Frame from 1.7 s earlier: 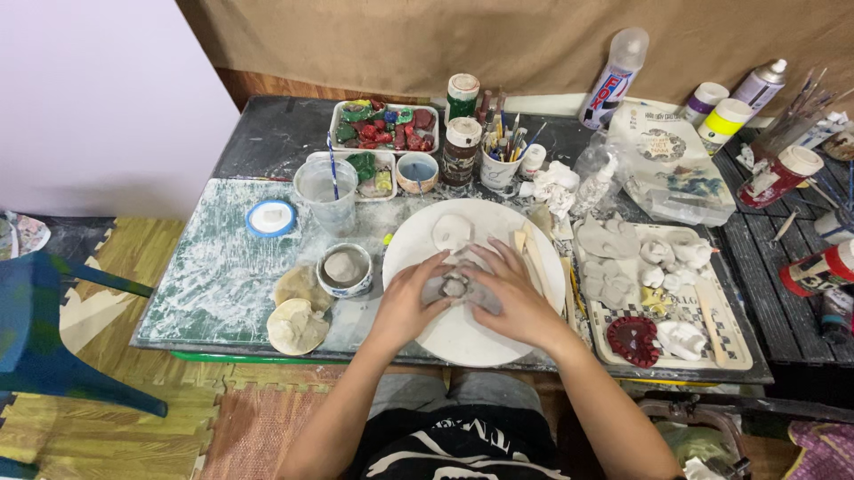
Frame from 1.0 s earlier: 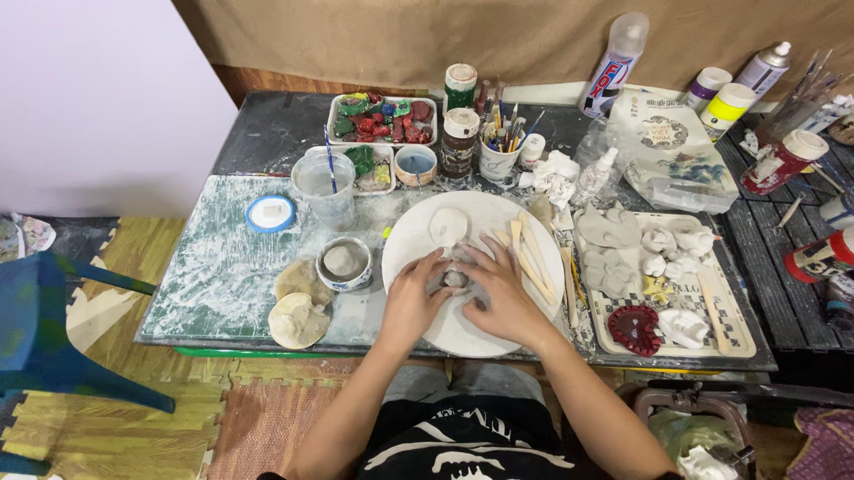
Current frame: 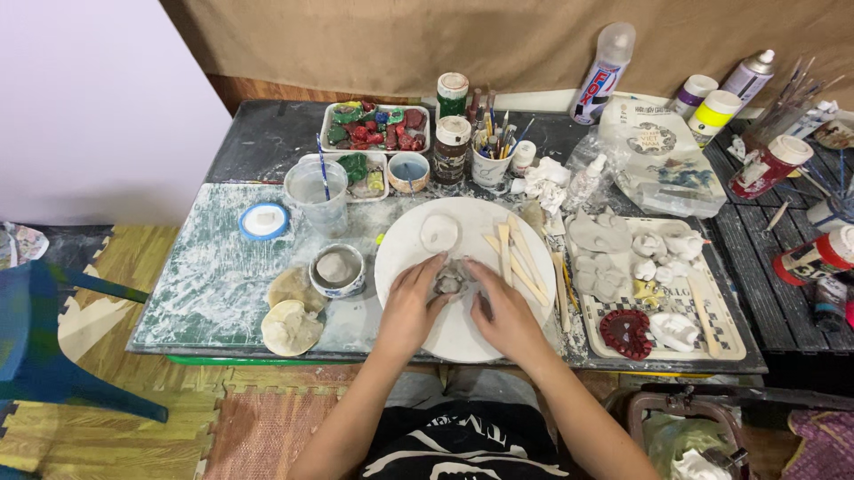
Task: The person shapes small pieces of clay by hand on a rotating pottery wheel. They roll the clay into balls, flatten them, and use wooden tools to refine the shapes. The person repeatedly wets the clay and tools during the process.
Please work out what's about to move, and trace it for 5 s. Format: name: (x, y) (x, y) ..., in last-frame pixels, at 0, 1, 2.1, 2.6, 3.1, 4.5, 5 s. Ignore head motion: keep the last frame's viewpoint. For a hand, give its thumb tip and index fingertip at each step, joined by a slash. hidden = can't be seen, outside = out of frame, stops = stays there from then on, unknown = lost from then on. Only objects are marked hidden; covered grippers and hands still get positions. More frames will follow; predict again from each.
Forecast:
small gray clay lump: (450, 281) (449, 283) (452, 278) (457, 281) (466, 293) (483, 296) (470, 284)
left hand: (450, 297)/(442, 254) (449, 301)/(442, 260) (451, 292)/(441, 258) (454, 297)/(445, 261) (456, 316)/(467, 276) (494, 320)/(495, 261) (491, 314)/(440, 245)
right hand: (475, 300)/(471, 261) (480, 294)/(462, 266) (485, 289)/(472, 255) (477, 305)/(473, 266) (488, 311)/(486, 273) (499, 264)/(486, 233) (480, 253)/(466, 244)

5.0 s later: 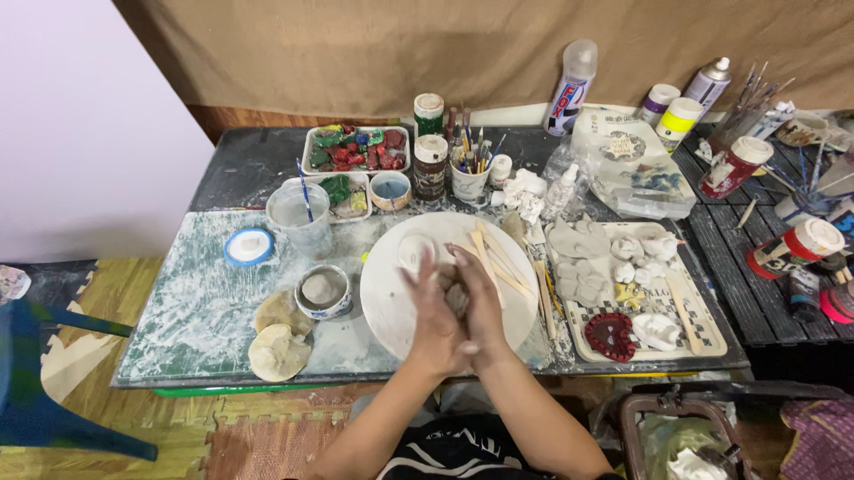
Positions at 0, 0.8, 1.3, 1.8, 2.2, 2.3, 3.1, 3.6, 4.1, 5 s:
small gray clay lump: (455, 295) (447, 283) (437, 293) (452, 292) (460, 293) (461, 294) (477, 296) (443, 291) (461, 284) hidden
left hand: (475, 323)/(423, 258) (428, 258)/(436, 221) (429, 266)/(406, 229) (388, 295)/(353, 251) (432, 260)/(427, 232) (438, 267)/(429, 234) (432, 293)/(392, 248) (429, 262)/(433, 242) (466, 291)/(447, 240) (440, 289)/(459, 251)
right hand: (464, 265)/(450, 256) (459, 271)/(466, 223) (484, 248)/(470, 205) (487, 237)/(469, 285) (438, 280)/(429, 222) (438, 278)/(455, 212) (523, 244)/(489, 277) (461, 314)/(483, 241) (469, 268)/(451, 246) (451, 273)/(461, 220)

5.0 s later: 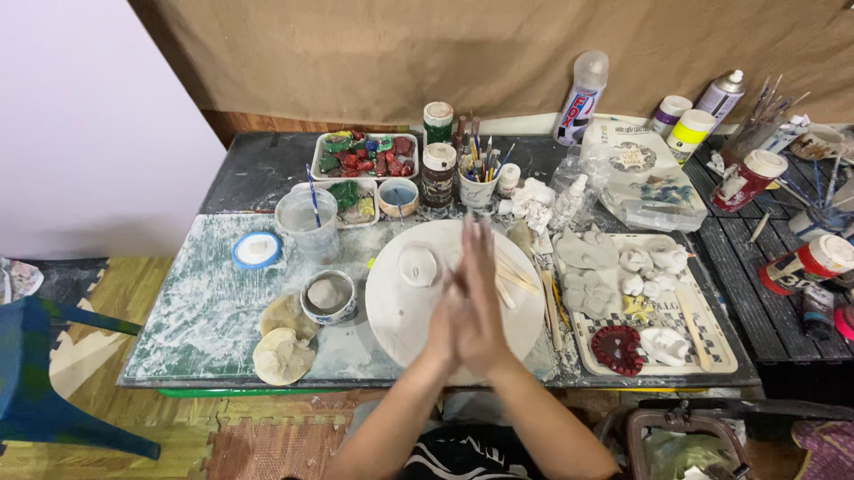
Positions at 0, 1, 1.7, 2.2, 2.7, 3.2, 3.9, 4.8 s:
small gray clay lump: hidden (438, 317) (465, 322) (436, 339) (472, 320) hidden hidden (438, 303)
left hand: (445, 299)/(466, 261) (433, 266)/(446, 236) (452, 278)/(469, 252) (424, 289)/(435, 241) (450, 289)/(473, 261) (470, 291)/(459, 248) (432, 288)/(449, 282) (389, 245)/(427, 204)
right hand: (458, 284)/(469, 231) (440, 313)/(430, 262) (455, 296)/(445, 242) (424, 332)/(411, 288) (478, 267)/(488, 213) (423, 314)/(399, 289) (430, 310)/(407, 274) (444, 297)/(465, 248)

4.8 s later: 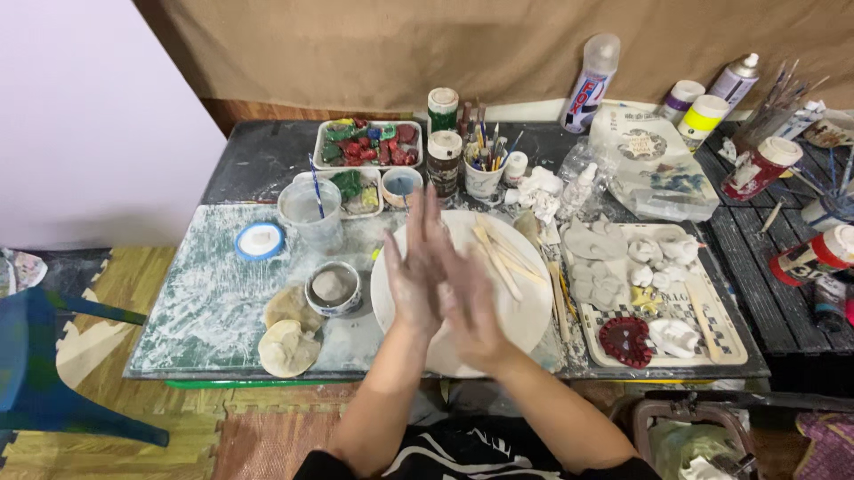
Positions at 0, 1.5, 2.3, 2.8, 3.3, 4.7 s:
small gray clay lump: (442, 296) (472, 299) (482, 280) (459, 293) hidden (464, 309)
left hand: (391, 238)/(429, 195) (454, 262)/(481, 258) (417, 246)/(444, 204) (447, 270)/(476, 245) (456, 254)/(462, 221) (436, 258)/(469, 224)
right hand: (448, 290)/(468, 240) (477, 270)/(485, 205) (489, 260)/(493, 220) (463, 280)/(456, 222) (431, 323)/(443, 241) (460, 306)/(450, 236)

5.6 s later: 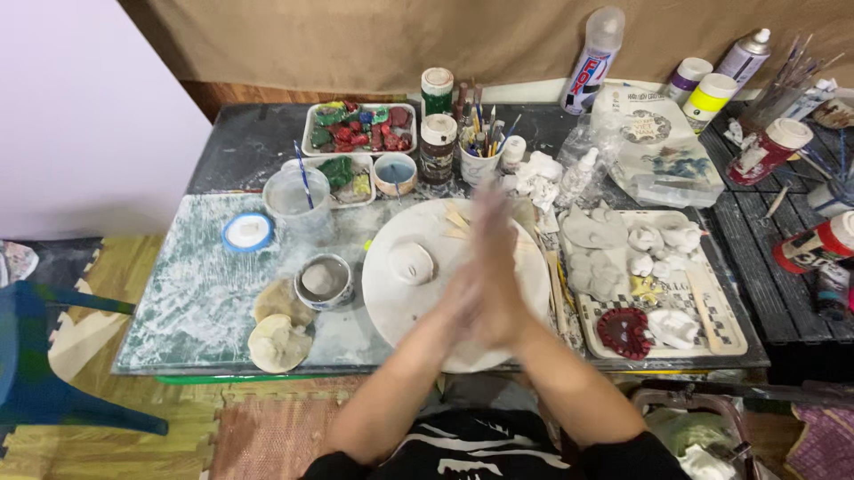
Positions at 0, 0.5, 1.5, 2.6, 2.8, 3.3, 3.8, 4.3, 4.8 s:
small gray clay lump: (479, 303) (491, 301) (464, 301) (483, 295) (486, 294) hidden hidden hidden (470, 288)
left hand: (479, 243)/(502, 222) (478, 250)/(492, 244) (453, 260)/(474, 214) (440, 241)/(473, 214) (475, 265)/(494, 247) (468, 250)/(490, 243) (470, 257)/(485, 234) (441, 236)/(481, 219) (445, 244)/(466, 228)
right hand: (473, 341)/(487, 226) (482, 292)/(524, 193) (434, 314)/(456, 218) (440, 330)/(432, 263) (440, 299)/(440, 248) (457, 267)/(438, 223) (421, 330)/(416, 250) (420, 344)/(451, 238) (465, 264)/(454, 191)

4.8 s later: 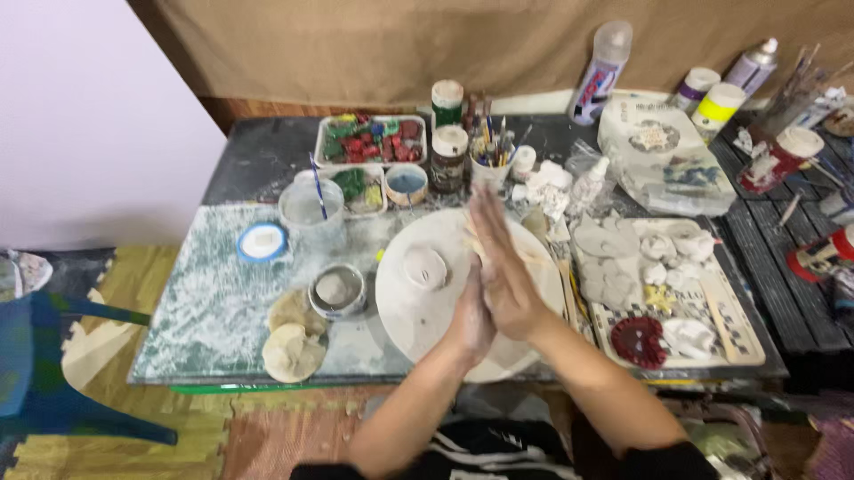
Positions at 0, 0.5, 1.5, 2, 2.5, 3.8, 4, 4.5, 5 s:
small gray clay lump: (488, 296) (489, 291) (479, 305) (475, 311) (489, 304) (500, 303) (496, 304) (487, 309) (478, 314)
left hand: (462, 252)/(481, 237) (386, 237)/(426, 186) (480, 248)/(502, 232) (469, 246)/(500, 232) (449, 247)/(475, 232) (498, 279)/(516, 270) (477, 271)/(500, 275) (474, 264)/(500, 268) (470, 259)/(495, 243)
right hand: (488, 272)/(477, 200) (493, 277)/(495, 211) (453, 318)/(447, 242) (491, 342)/(477, 239) (483, 297)/(495, 223) (473, 284)/(477, 210) (457, 328)/(450, 255) (449, 336)/(457, 246) (468, 325)/(466, 243)

